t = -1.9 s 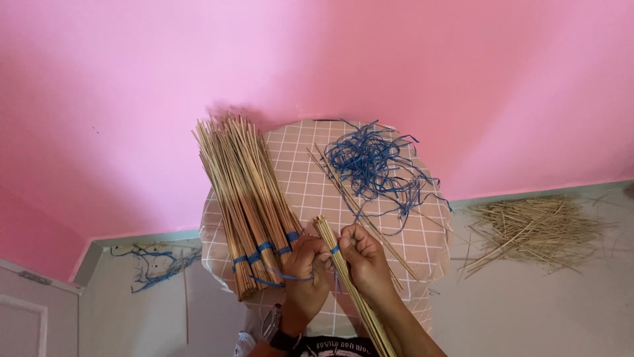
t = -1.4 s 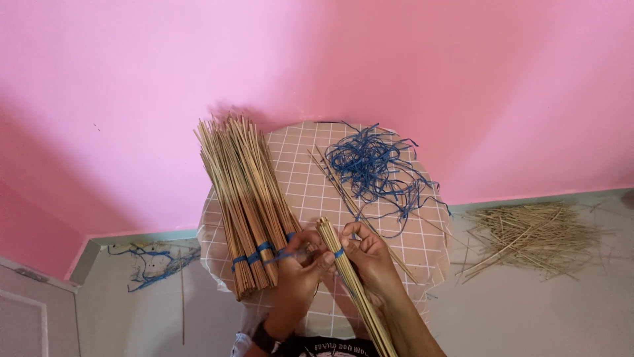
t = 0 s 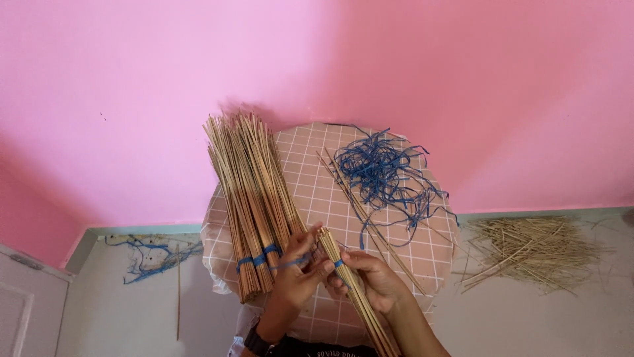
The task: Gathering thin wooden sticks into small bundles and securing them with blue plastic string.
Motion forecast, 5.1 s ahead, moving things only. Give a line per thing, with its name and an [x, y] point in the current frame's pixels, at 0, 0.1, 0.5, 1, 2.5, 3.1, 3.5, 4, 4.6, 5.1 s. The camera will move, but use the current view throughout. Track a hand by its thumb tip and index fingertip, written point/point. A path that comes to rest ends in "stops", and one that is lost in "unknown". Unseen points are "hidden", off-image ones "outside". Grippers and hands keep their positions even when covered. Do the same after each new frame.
small bundle of wooden sticks: [361, 301] [360, 302] [365, 301] [359, 304] [362, 302] [364, 304] [368, 302] [374, 302] stops
blue plastic string: [337, 264] [336, 263] [341, 255] [334, 263] [334, 249] [340, 252] [346, 252] stops
left hand: [333, 265]/[324, 227] [332, 269]/[319, 227] [244, 289]/[245, 284] [316, 279]/[318, 248] [332, 259]/[333, 250] [332, 267]/[333, 254] [337, 275]/[338, 253] [341, 270]/[347, 253] [345, 272]/[350, 257] [345, 262]/[346, 259]
right hand: [343, 257]/[332, 260] [342, 258]/[332, 259] [349, 249]/[334, 254] [342, 255]/[328, 261] [341, 249]/[326, 237] [342, 256]/[328, 234] [352, 269]/[334, 233] [355, 241]/[347, 251] [357, 239]/[342, 242] [360, 238]/[355, 247]

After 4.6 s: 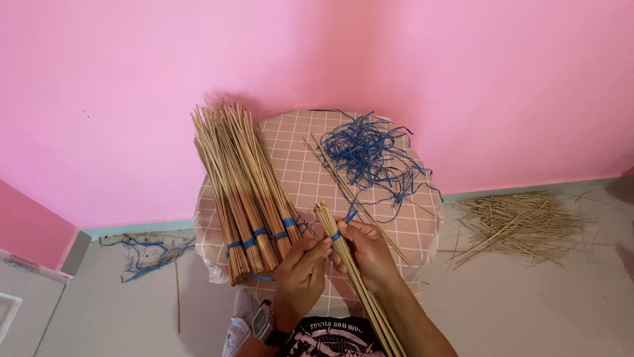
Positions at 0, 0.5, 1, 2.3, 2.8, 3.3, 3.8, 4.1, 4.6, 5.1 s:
small bundle of wooden sticks: [361, 286] [359, 285] [354, 296] [367, 290] [368, 289] [365, 290] [365, 287] [367, 287] [365, 291] [341, 300]
blue plastic string: [337, 236] [335, 236] [330, 256] [348, 244] [349, 245] [349, 243] [347, 241] [349, 243] [346, 248] [321, 272]
left hand: [331, 255]/[335, 241] [330, 246]/[331, 243] [318, 253]/[325, 247] [336, 260]/[337, 255] [346, 254]/[346, 256] [342, 253]/[344, 243] [348, 261]/[341, 251] [348, 258]/[350, 254] [341, 252]/[338, 252] [310, 235]/[324, 241]
right hand: [343, 224]/[328, 228] [345, 222]/[341, 231] [336, 239]/[332, 243] [356, 229]/[353, 230] [359, 227]/[355, 231] [362, 228]/[356, 233] [361, 228]/[358, 231] [364, 228]/[358, 231] [358, 232]/[353, 236] [332, 250]/[330, 255]

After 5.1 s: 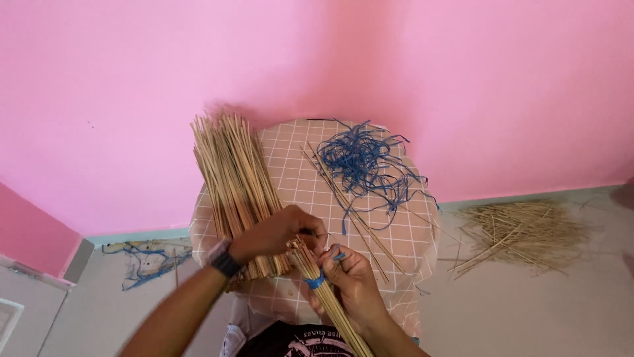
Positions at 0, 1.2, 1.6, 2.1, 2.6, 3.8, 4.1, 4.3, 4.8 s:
small bundle of wooden sticks: [335, 309] [352, 295] [351, 299] [339, 297] [322, 295] [331, 299] [326, 298] stops
blue plastic string: [316, 282] [335, 255] [331, 262] [317, 254] [293, 230] [299, 240] [296, 232] [300, 239] [296, 239]
left hand: [305, 245]/[319, 251] [325, 257]/[326, 260] [319, 248]/[328, 241] [329, 240]/[324, 241] [287, 245]/[287, 230] [298, 250]/[296, 236] [291, 244]/[293, 238] [292, 246]/[295, 240] [288, 251]/[294, 239]
right hand: [326, 259]/[324, 265] [350, 244]/[344, 248] [342, 250]/[336, 254] [325, 249]/[323, 250] [295, 239]/[287, 236] [300, 247]/[293, 237] [304, 239]/[306, 214] [304, 236]/[307, 228] [298, 240]/[298, 239]

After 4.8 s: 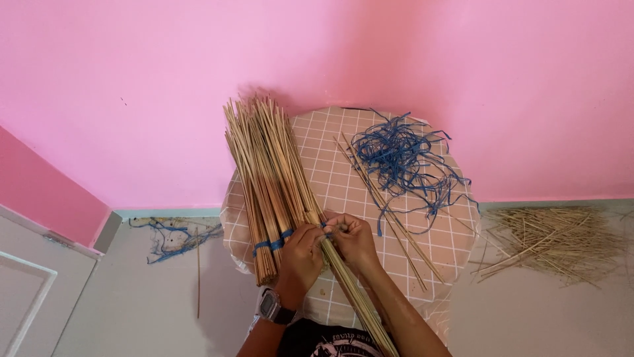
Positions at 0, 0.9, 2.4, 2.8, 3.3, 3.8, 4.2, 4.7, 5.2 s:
left hand: [318, 244]/[325, 232] [323, 239]/[324, 233] [321, 228]/[322, 233] [321, 227]/[323, 232] [317, 227]/[321, 230] [317, 228]/[320, 228] [316, 227]/[319, 227] [320, 227]/[322, 231] [325, 228]/[324, 228]
right hand: [326, 231]/[326, 229] [329, 233]/[327, 214] [327, 237]/[325, 230] [326, 229]/[329, 215] [333, 232]/[326, 235] [331, 239]/[328, 232] [331, 236]/[327, 231] [327, 235]/[333, 218] [331, 231]/[332, 216]

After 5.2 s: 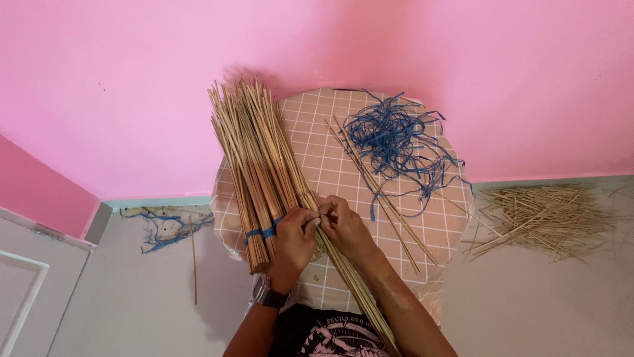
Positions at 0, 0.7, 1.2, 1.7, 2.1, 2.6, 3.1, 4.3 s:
left hand: [318, 216]/[317, 216] [315, 211]/[313, 214] [321, 214]/[320, 216] [316, 220]/[315, 219] [313, 219]/[318, 220] [310, 225]/[310, 215] [317, 227]/[318, 223] [310, 236]/[307, 223]
right hand: [324, 219]/[325, 204] [323, 222]/[329, 214] [322, 218]/[324, 204] [319, 215]/[322, 204] [320, 231]/[317, 217] [322, 221]/[316, 216] [321, 219]/[320, 211] [323, 229]/[318, 229]

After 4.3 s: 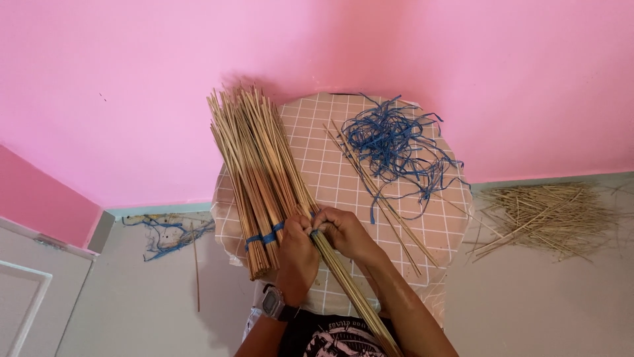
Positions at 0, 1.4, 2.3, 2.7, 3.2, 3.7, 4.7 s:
left hand: [309, 238]/[306, 226] [311, 212]/[312, 214] [308, 213]/[312, 217] [309, 219]/[311, 220] [315, 223]/[316, 219] [309, 221]/[307, 212] [304, 226]/[298, 213]
right hand: [322, 231]/[317, 232] [317, 222]/[318, 222] [323, 217]/[326, 208] [330, 221]/[327, 206] [320, 226]/[318, 229] [324, 219]/[323, 226] [313, 231]/[306, 225]

